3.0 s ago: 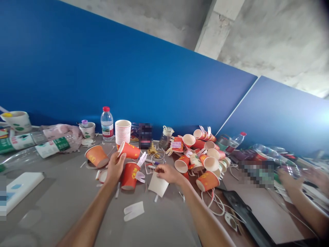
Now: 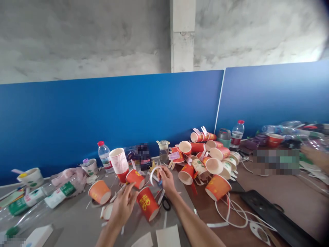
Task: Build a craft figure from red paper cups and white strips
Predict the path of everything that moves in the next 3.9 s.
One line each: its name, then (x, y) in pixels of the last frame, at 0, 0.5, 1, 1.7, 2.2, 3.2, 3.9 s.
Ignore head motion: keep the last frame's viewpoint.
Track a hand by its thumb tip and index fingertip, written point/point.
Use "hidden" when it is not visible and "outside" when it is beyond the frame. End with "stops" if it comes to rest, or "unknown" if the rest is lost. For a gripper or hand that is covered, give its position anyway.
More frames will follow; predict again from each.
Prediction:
thin white tape roll: (156, 176) (148, 177) (140, 179) (139, 181) (137, 180) (134, 183) (133, 184)
left hand: (139, 188)/(139, 186) (143, 178)/(143, 178) (133, 177)/(132, 178) (135, 180)/(133, 185) (131, 179)/(129, 184) (128, 180)/(125, 185) (126, 179)/(124, 183)
right hand: (157, 165)/(157, 169) (148, 175)/(149, 177) (147, 179)/(146, 181) (145, 182)/(143, 177) (143, 189)/(138, 191) (139, 196)/(136, 192) (142, 188)/(135, 190)

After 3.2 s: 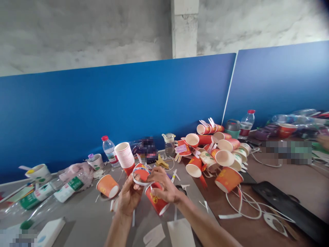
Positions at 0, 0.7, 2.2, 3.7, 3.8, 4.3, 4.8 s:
thin white tape roll: (141, 177) (140, 178) (149, 176) (147, 175) (149, 176) hidden hidden
left hand: (135, 174)/(132, 179) (133, 173)/(131, 178) (146, 179)/(150, 183) unknown
right hand: (147, 190)/(143, 186) (149, 182)/(142, 184) (156, 174)/(154, 178) (156, 173)/(151, 173) (154, 173)/(150, 175) (154, 173)/(152, 177) (154, 175)/(153, 179)

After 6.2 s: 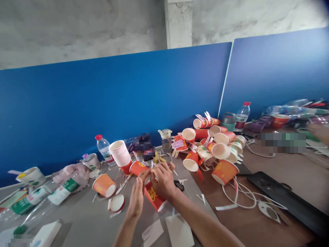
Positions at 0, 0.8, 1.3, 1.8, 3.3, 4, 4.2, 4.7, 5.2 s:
red paper cup with gold print: (155, 197) (155, 197) (155, 197) (155, 197) (155, 197) (153, 179) (151, 175) (152, 173) (156, 173)
thin white tape roll: hidden (147, 176) (147, 176) (146, 176) hidden hidden (165, 160) stops
right hand: (153, 170)/(151, 176) (152, 173)/(151, 175) (154, 172)/(147, 169) (150, 171)/(148, 175) (156, 166)/(156, 152) (153, 182)/(156, 157) (152, 185)/(154, 159) (162, 170)/(164, 175) (153, 181)/(157, 184)

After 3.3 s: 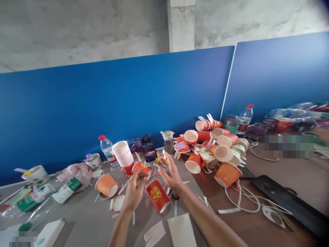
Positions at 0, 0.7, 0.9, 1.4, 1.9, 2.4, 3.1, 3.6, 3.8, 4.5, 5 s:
red paper cup with gold print: (158, 196) (156, 179) (154, 176) (154, 174) (159, 174) (158, 175) (158, 176) (157, 176) (155, 174) (152, 173) (144, 169)
left hand: (145, 173)/(144, 170) (148, 173)/(147, 165) (145, 172)/(141, 163) (150, 175)/(147, 167) (157, 179)/(156, 180) (159, 182)/(157, 184) (159, 182)/(156, 186) (154, 183)/(153, 186) (151, 183)/(152, 185) (149, 182)/(154, 186) (140, 177)/(142, 182)
right hand: (159, 168)/(158, 154) (155, 183)/(158, 158) (154, 186)/(156, 160) (164, 171)/(166, 177) (155, 182)/(159, 186) (157, 183)/(161, 187) (158, 184)/(160, 189) (154, 185)/(158, 190) (153, 183)/(155, 189) (158, 182)/(153, 183) (162, 178)/(159, 181)

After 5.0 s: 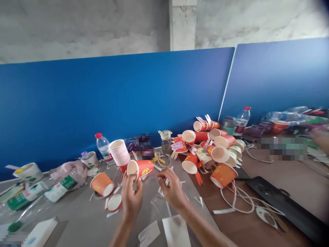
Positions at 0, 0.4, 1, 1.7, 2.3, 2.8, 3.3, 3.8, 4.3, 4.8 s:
red paper cup with gold print: (140, 169) (145, 170) (147, 170) (149, 170) (145, 168) (151, 169) (121, 165) stops
red paper cup with white ears: (134, 169) (134, 169) (134, 169) (134, 169) (134, 169) (134, 169) (134, 169) (134, 169) (124, 173) (143, 163)
left hand: (135, 176)/(138, 181) (140, 177)/(143, 183) (141, 177)/(142, 182) (144, 174)/(144, 183) (140, 171)/(139, 176) (150, 178)/(151, 178) (120, 168)/(117, 174) (119, 168)/(118, 172) (118, 168)/(118, 171) (120, 168)/(121, 171)
right hand: (158, 178)/(155, 181) (157, 177)/(153, 172) (155, 179)/(158, 183) (156, 175)/(162, 178) (169, 166)/(171, 169) (152, 181)/(154, 184) (169, 164)/(174, 173) (162, 171)/(160, 170) (134, 175)/(138, 163) (147, 168)/(148, 157)

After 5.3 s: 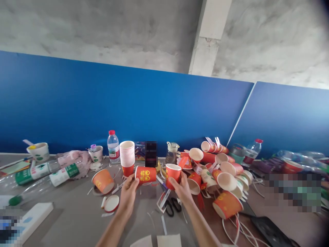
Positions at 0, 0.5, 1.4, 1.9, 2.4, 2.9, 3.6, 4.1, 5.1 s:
red paper cup with gold print: (145, 174) (135, 168) (142, 172) (145, 173) (145, 171) (149, 173) (151, 174) (152, 177) (153, 179)
red paper cup with white ears: (173, 176) (155, 171) (140, 189) (140, 189) (140, 189) (140, 189) (140, 189) (140, 189) hidden
ear-shaped paper cutout, white with red back: (141, 242) (141, 242) (157, 215) (168, 172) (168, 171) (173, 167) (161, 171) (175, 170) (160, 174)
left hand: (141, 174)/(137, 174) (130, 169)/(126, 170) (138, 172)/(134, 177) (141, 173)/(138, 178) (139, 172)/(138, 177) (141, 175)/(142, 178) (146, 175)/(145, 180) (145, 175)/(146, 182) (149, 178)/(150, 183)
right hand: (167, 172)/(172, 169) (152, 177)/(158, 164) (145, 221)/(141, 226) (169, 168)/(167, 164) (167, 164)/(163, 166) (178, 159)/(172, 158) (153, 174)/(154, 179) (170, 165)/(171, 168) (158, 169)/(160, 176)

